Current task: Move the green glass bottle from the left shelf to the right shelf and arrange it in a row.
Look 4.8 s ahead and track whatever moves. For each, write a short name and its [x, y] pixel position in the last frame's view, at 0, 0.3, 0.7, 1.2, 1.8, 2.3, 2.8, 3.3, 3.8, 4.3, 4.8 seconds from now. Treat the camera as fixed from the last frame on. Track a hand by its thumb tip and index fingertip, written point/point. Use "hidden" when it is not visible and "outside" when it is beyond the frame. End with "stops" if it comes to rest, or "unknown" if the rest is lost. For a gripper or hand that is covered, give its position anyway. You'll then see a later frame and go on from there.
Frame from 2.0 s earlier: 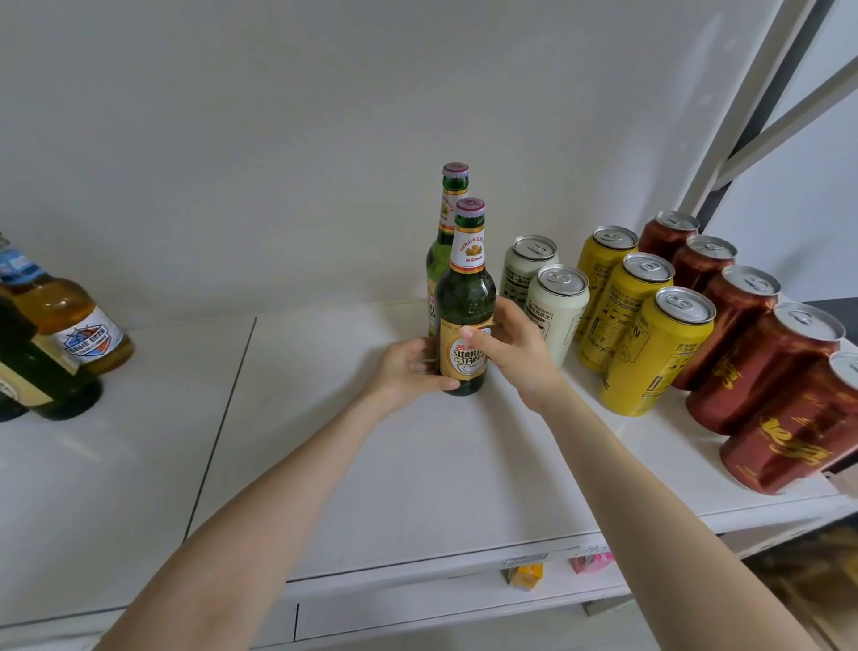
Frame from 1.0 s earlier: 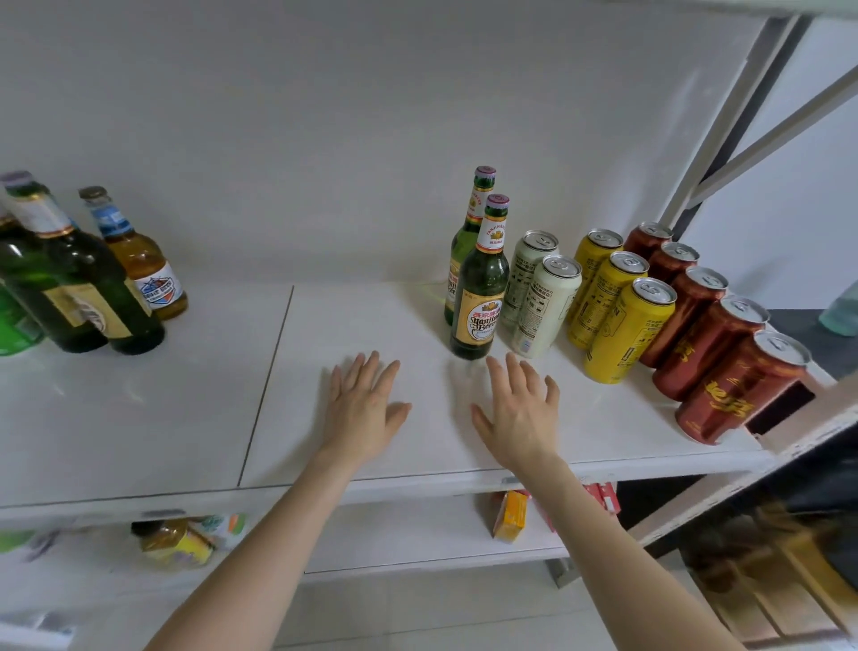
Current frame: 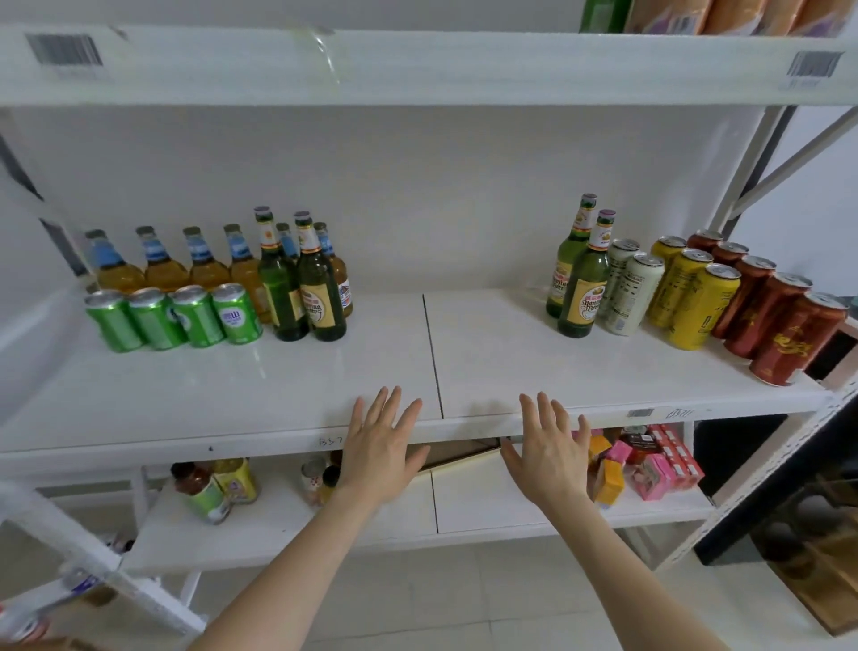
green glass beer bottle: [318, 285] [318, 285] [318, 285] [318, 285] [322, 283] [324, 287] [315, 307] [303, 348] [344, 357] [502, 397] [608, 359]
green glass beer bottle: [280, 282] [280, 282] [280, 282] [280, 282] [285, 283] [286, 285] [267, 310] [208, 344] [237, 357] [390, 386] [510, 344]
left hand: [427, 440]/[417, 394] [362, 424]/[354, 379] [302, 378]/[292, 339] [266, 345]/[252, 309] [291, 320]/[285, 305] [301, 317]/[286, 295] [283, 347]/[283, 325] [228, 379]/[243, 368] [259, 391]/[272, 377] [418, 423]/[407, 401] [531, 377]/[513, 359]
right hand: [502, 432]/[525, 392] [438, 414]/[464, 376] [378, 377]/[403, 345] [330, 335]/[358, 308] [316, 299]/[337, 285] [315, 307]/[331, 288] [306, 329]/[317, 304] [301, 349]/[308, 343] [343, 355]/[349, 349] [492, 392]/[495, 384] [593, 360]/[596, 355]

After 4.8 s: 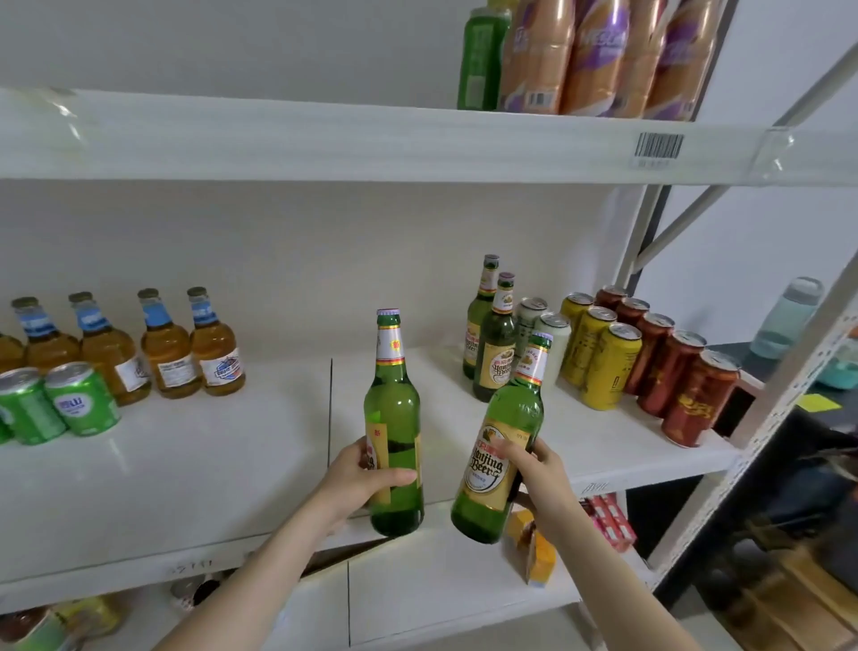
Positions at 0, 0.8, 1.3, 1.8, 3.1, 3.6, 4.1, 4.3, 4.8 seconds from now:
green glass beer bottle: [503, 446] [548, 380] [518, 363] [515, 362] [505, 355] stops
green glass beer bottle: [393, 434] [477, 404] [465, 381] [461, 380] [534, 398] [526, 389] stops
left hand: [419, 471]/[406, 445] [499, 443]/[473, 420] [486, 423]/[459, 400] [483, 421]/[454, 394] [532, 471]/[508, 435] [524, 460]/[501, 431] [519, 460]/[498, 435] [502, 466]/[476, 442] [446, 533]/[418, 487]
right hand: [490, 445]/[496, 436] [525, 399]/[530, 375] [499, 386]/[507, 363] [497, 387]/[516, 360] [537, 421]/[537, 396] [529, 410]/[529, 389] [531, 413]/[536, 393] [541, 422]/[554, 397] [531, 506]/[544, 456]

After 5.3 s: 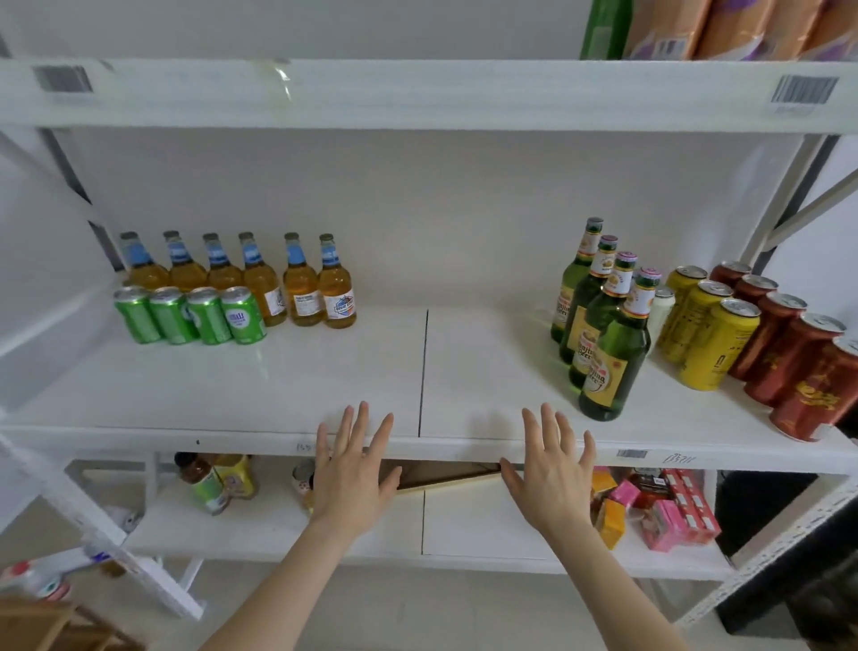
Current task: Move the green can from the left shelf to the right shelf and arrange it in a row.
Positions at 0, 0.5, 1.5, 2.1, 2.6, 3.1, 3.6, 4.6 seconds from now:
green can: [243, 315] [243, 315] [243, 315] [245, 316] [241, 319] [237, 342] [207, 371] [325, 409]
green can: [208, 315] [208, 315] [208, 315] [212, 314] [213, 319] [179, 340] [121, 370] [207, 407]
left hand: [401, 462]/[388, 411] [320, 426]/[315, 378] [170, 370]/[168, 335] [222, 335]/[214, 319] [229, 336]/[217, 321] [194, 356]/[195, 338] [140, 387]/[144, 371] [229, 421]/[229, 400]
right hand: [501, 452]/[530, 408] [391, 419]/[422, 381] [216, 357]/[249, 328] [237, 321]/[267, 306] [232, 324]/[254, 306] [230, 336]/[253, 331] [204, 364]/[227, 361] [317, 398]/[341, 393]

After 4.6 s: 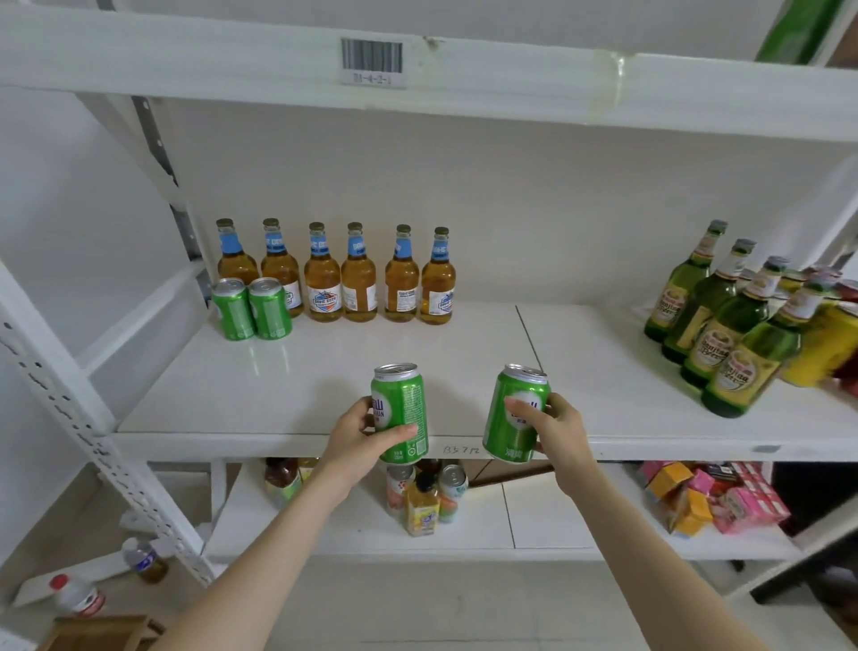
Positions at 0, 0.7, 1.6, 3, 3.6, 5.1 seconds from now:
green can: [516, 413] [640, 378] [646, 328] [622, 308] stops
green can: [399, 413] [566, 368] [605, 331] [594, 332] [646, 345] [637, 330]
left hand: [416, 428]/[402, 405] [576, 381]/[558, 362] [612, 349]/[594, 328] [597, 359]/[582, 336] [636, 376]/[621, 353] [573, 373]/[559, 358]
right hand: [506, 403]/[517, 397] [630, 372]/[636, 366] [635, 326]/[645, 315] [628, 346]/[639, 331] [647, 345]/[655, 327] [644, 361]/[651, 350]

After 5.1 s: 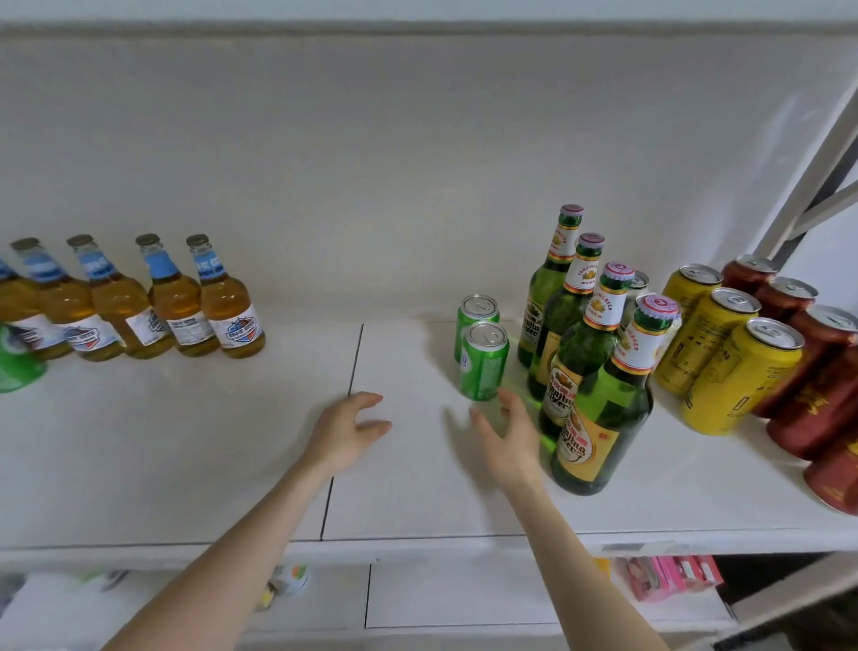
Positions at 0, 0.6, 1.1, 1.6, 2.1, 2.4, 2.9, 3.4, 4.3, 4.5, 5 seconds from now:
green can: [13, 360] [13, 360] [13, 360] [13, 360] [13, 360] [13, 360] [13, 360] [13, 355] outside outside outside
left hand: [386, 426]/[377, 402] [271, 536]/[260, 479] [161, 556]/[164, 485] [60, 517]/[76, 456] outside outside outside outside outside outside outside
right hand: [474, 409]/[496, 389] [422, 532]/[454, 475] [308, 547]/[363, 487] [191, 512]/[249, 464] [43, 475]/[94, 439] outside/[14, 402] outside/[13, 347] outside/[17, 329] outside outside outside

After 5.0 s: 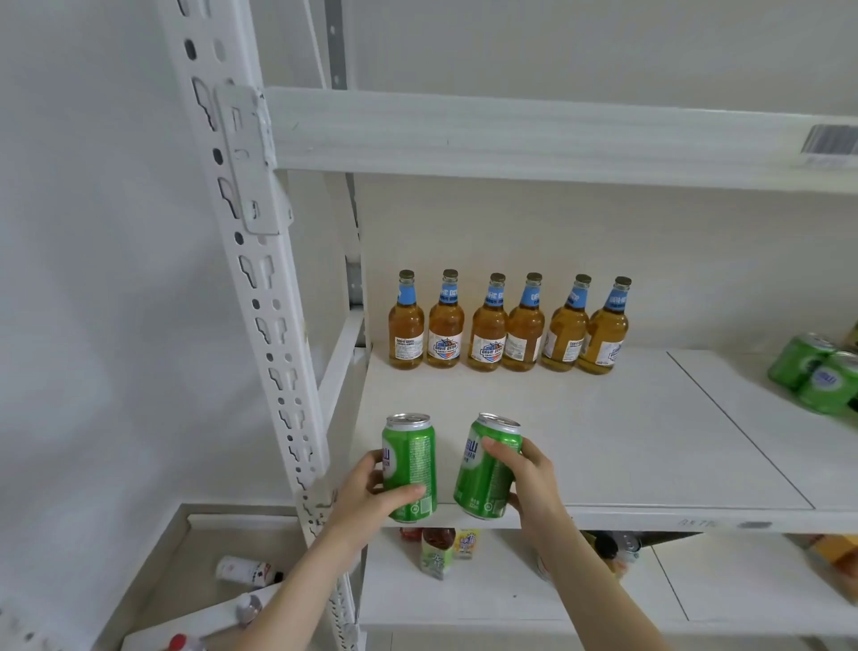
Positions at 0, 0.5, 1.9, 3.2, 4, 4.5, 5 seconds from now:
green can: [488, 466] [607, 475] outside outside outside stops
green can: [409, 467] [532, 475] outside [836, 423] outside outside outside
left hand: [425, 491]/[408, 458] [545, 496]/[518, 464] outside [836, 454]/[796, 419] outside/[838, 445] outside outside
right hand: [484, 445]/[488, 438] [598, 453]/[598, 442] outside outside outside outside outside

